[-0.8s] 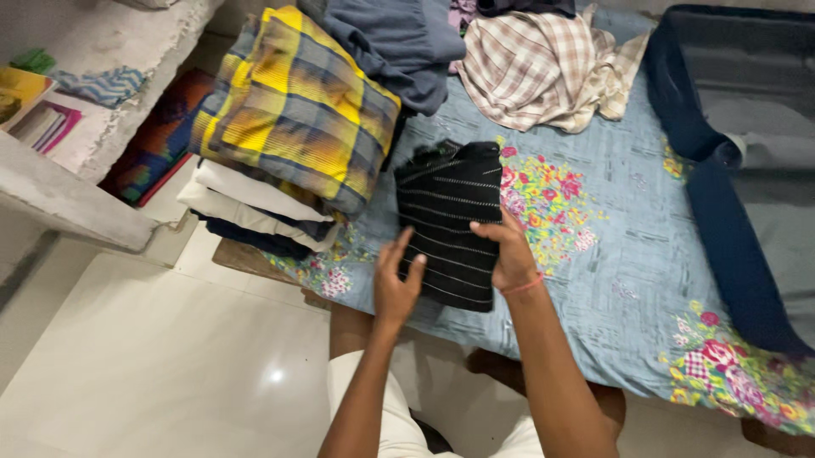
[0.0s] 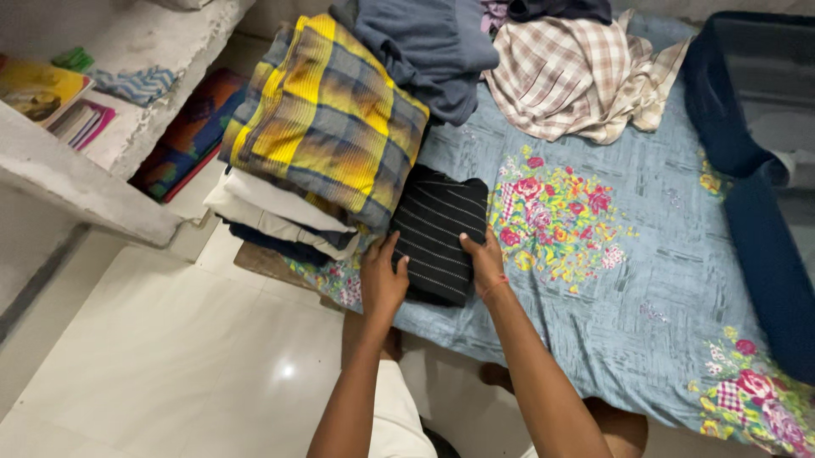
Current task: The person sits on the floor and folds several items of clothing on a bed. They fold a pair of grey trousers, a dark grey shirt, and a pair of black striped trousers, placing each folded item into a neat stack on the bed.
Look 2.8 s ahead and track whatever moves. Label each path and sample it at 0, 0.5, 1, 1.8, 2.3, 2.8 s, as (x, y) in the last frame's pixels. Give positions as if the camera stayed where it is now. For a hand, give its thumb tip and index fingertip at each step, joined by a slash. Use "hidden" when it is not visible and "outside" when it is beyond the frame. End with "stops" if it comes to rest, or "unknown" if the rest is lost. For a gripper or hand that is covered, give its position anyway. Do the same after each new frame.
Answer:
folded black striped trousers: (439, 234) (441, 227) (443, 230) (498, 159) (487, 135) (490, 132)
left hand: (406, 254)/(396, 227) (496, 274)/(487, 237) (439, 245)/(421, 223) (458, 174)/(441, 151) (454, 181)/(447, 155) (488, 203)/(493, 183)
right hand: (461, 235)/(469, 216) (506, 270)/(511, 252) (496, 254)/(496, 246) (531, 149)/(529, 134) (508, 141)/(529, 122) (567, 128)/(566, 97)

